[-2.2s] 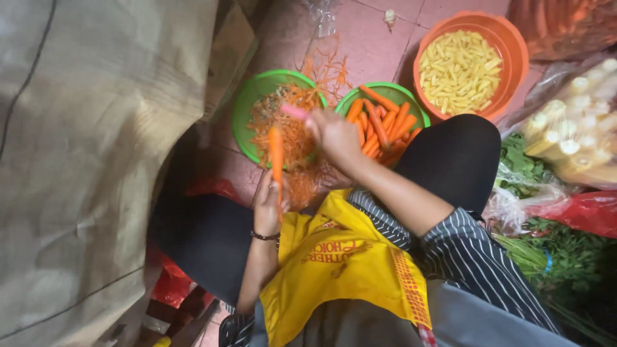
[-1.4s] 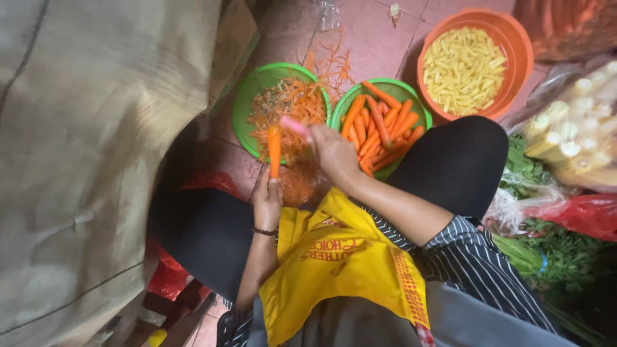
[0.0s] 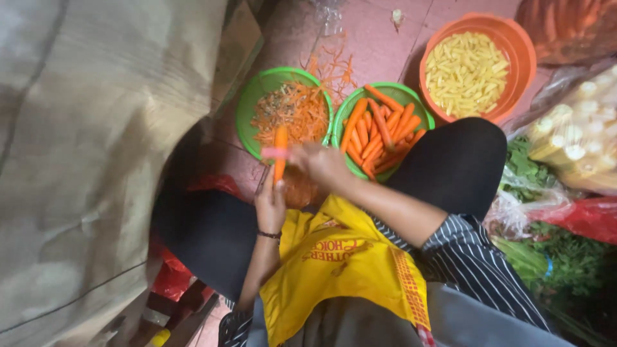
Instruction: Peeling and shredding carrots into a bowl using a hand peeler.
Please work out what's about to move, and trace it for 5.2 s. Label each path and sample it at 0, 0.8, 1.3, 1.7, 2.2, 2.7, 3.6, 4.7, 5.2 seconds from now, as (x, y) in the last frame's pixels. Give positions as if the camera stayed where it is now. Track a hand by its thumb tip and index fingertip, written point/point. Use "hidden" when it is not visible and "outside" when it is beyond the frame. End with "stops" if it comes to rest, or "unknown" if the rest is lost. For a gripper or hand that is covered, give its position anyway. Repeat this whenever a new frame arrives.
pink hand peeler: (277, 153) (277, 136) (295, 113) (294, 115) (374, 67) (406, 98) (276, 143) (269, 158) (266, 139)
tapered orange carrot: (280, 157) (274, 163) (273, 172) (273, 174) (364, 132) (364, 132) hidden hidden hidden
long curved orange carrot: hidden hidden hidden hidden hidden hidden (286, 179) (272, 150) (272, 157)
left hand: (280, 181)/(273, 167) (275, 182)/(278, 168) (265, 182)/(283, 176) (265, 181)/(283, 177) (288, 184)/(288, 181) (285, 184)/(279, 166) (284, 170)/(276, 153) (276, 174)/(277, 160) (271, 171)/(270, 155)
right hand: (291, 157)/(300, 153) (292, 139)/(296, 132) (300, 123)/(307, 120) (294, 131)/(299, 120) (366, 80)/(374, 72) (402, 110)/(407, 108) (283, 157)/(287, 149) (288, 164)/(292, 159) (287, 152)/(282, 143)

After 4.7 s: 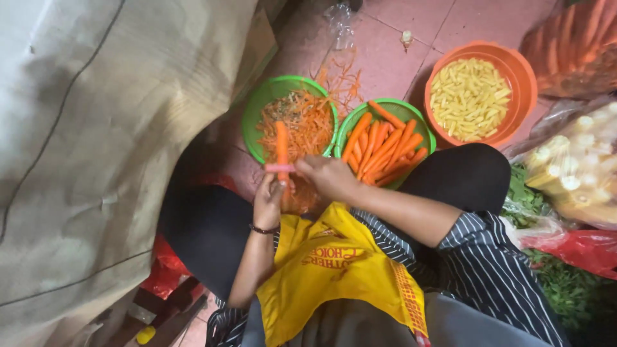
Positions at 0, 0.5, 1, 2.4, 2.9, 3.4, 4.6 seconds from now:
pink hand peeler: (281, 168) (281, 148) (298, 116) (290, 144) (282, 172) (283, 164) (277, 169)
left hand: (285, 183)/(286, 169) (279, 180)/(280, 164) (272, 178)/(278, 166) (273, 181)/(276, 166) (271, 179)/(282, 172) (284, 186)/(279, 169) (274, 186)/(283, 172)
right hand: (300, 175)/(304, 171) (300, 163)/(296, 154) (313, 126)/(315, 121) (305, 153)/(312, 152) (299, 172)/(306, 169) (298, 171)/(298, 163) (290, 174)/(299, 167)

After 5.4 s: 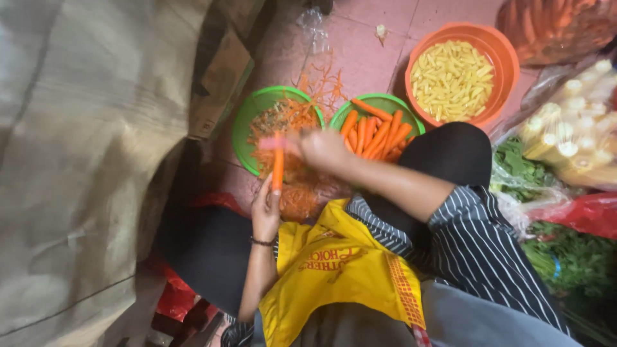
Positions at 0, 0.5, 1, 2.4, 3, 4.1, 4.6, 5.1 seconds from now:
pink hand peeler: (276, 143) (285, 106) (281, 120) (269, 160) (268, 188) (275, 149) (269, 180) (282, 126)
long curved orange carrot: (279, 170) (280, 174) (287, 176) (265, 195) (269, 192) (273, 195) (271, 193) (283, 189)
left hand: (277, 191)/(272, 176) (277, 192)/(278, 177) (281, 192)/(280, 180) (245, 158)/(250, 141) (253, 159)/(259, 145) (258, 160)/(266, 152) (257, 159)/(266, 150) (274, 159)/(289, 158)
right hand: (288, 146)/(295, 136) (294, 116)/(304, 114) (283, 135)/(287, 126) (287, 168)/(288, 163) (280, 191)/(280, 185) (285, 157)/(285, 152) (283, 183)/(293, 175) (279, 148)/(282, 156)

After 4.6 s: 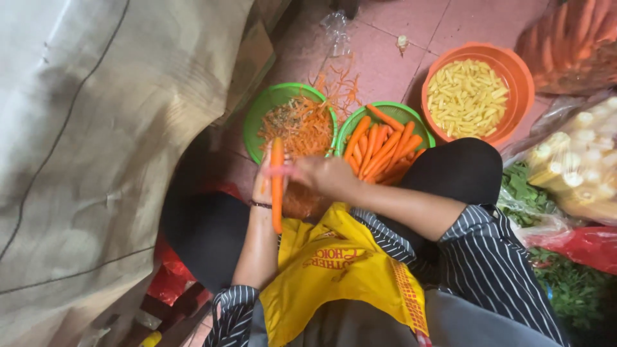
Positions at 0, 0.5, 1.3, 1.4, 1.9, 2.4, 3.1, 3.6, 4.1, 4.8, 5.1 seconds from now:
pink hand peeler: (281, 172) (298, 119) (281, 152) (287, 137) (300, 97) (303, 107) (279, 148) (310, 98) (317, 78) (291, 112) (281, 161)
long curved orange carrot: (277, 185) (291, 182) (285, 137) (288, 136) (286, 145) (294, 152) (282, 140) (298, 140) (289, 139) (287, 148) (280, 149)
left hand: (267, 150)/(277, 142) (284, 152)/(299, 153) (273, 161)/(281, 159) (275, 160)/(285, 150) (273, 162)/(283, 154) (281, 158)/(289, 147) (269, 160)/(276, 159) (292, 162)/(294, 149) (286, 164)/(287, 151) (283, 165)/(284, 150) (273, 161)/(283, 157)
right hand: (294, 176)/(304, 169) (293, 141)/(293, 149) (302, 150)/(309, 147) (306, 145)/(310, 141) (311, 109)/(317, 108) (300, 124)/(312, 126) (291, 155)/(299, 149) (301, 119)/(310, 115) (327, 98)/(330, 98) (316, 124)/(313, 118) (303, 161)/(302, 150)

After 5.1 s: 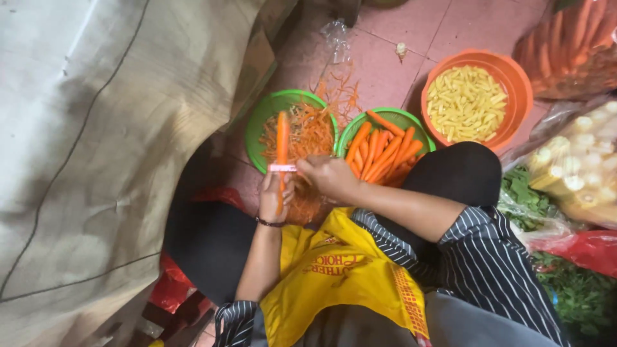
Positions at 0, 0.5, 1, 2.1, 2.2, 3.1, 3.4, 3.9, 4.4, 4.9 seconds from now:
pink hand peeler: (283, 168) (288, 145) (305, 116) (300, 113) (312, 103) (288, 130) (309, 106) (305, 123) (327, 124) (386, 132)
long curved orange carrot: (282, 156) (292, 159) (300, 161) (301, 151) (304, 155) (303, 169) (311, 167) (328, 170) (345, 158) (435, 144)
left hand: (276, 168)/(285, 164) (281, 173)/(287, 153) (293, 171)/(301, 171) (289, 177)/(287, 160) (290, 178)/(291, 163) (276, 170)/(296, 167) (278, 171)/(301, 169) (298, 172)/(311, 188) (305, 182)/(316, 185) (293, 166)/(292, 163)
right hand: (305, 167)/(304, 156) (309, 152)/(312, 149) (305, 134)/(311, 125) (317, 122)/(322, 118) (324, 111)/(330, 108) (303, 139)/(308, 133) (309, 121)/(315, 116) (299, 147)/(307, 134) (321, 143)/(330, 124) (379, 136)/(392, 145)

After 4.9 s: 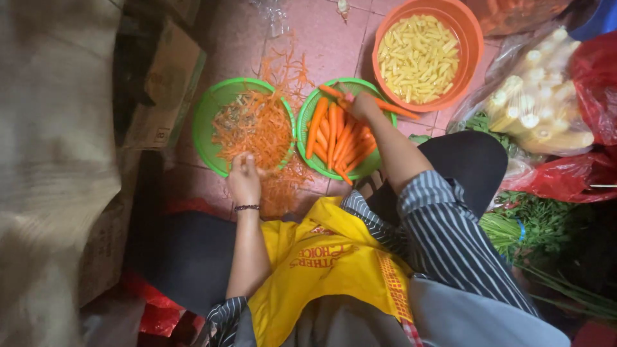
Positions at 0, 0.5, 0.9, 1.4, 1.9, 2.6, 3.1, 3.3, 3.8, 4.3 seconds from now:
pink hand peeler: (346, 94) (349, 91) (337, 97) (326, 106) (327, 106) (330, 102) (313, 95) (306, 89) (329, 83) (369, 111)
long curved orange carrot: (390, 107) (387, 115) (376, 112) (376, 112) (376, 112) (376, 112) (376, 112) hidden hidden hidden
slender orange carrot: (334, 93) (334, 93) (334, 93) (334, 91) (349, 80) (363, 83) hidden hidden hidden hidden
left hand: (251, 157)/(249, 154) (252, 164)/(249, 151) (257, 162)/(252, 152) (260, 163)/(255, 152) (263, 164)/(257, 154) (261, 166)/(258, 155) (265, 163)/(259, 153) (266, 163)/(261, 153) (266, 166)/(262, 156) (256, 165)/(253, 158)
right hand: (340, 100)/(355, 107) (349, 100)/(358, 102) (344, 113)/(343, 112) (339, 105)/(337, 103) (341, 105)/(336, 99) (344, 110)/(344, 95) (325, 99)/(332, 83) (322, 85)/(320, 71) (328, 101)/(330, 96) (373, 116)/(377, 115)

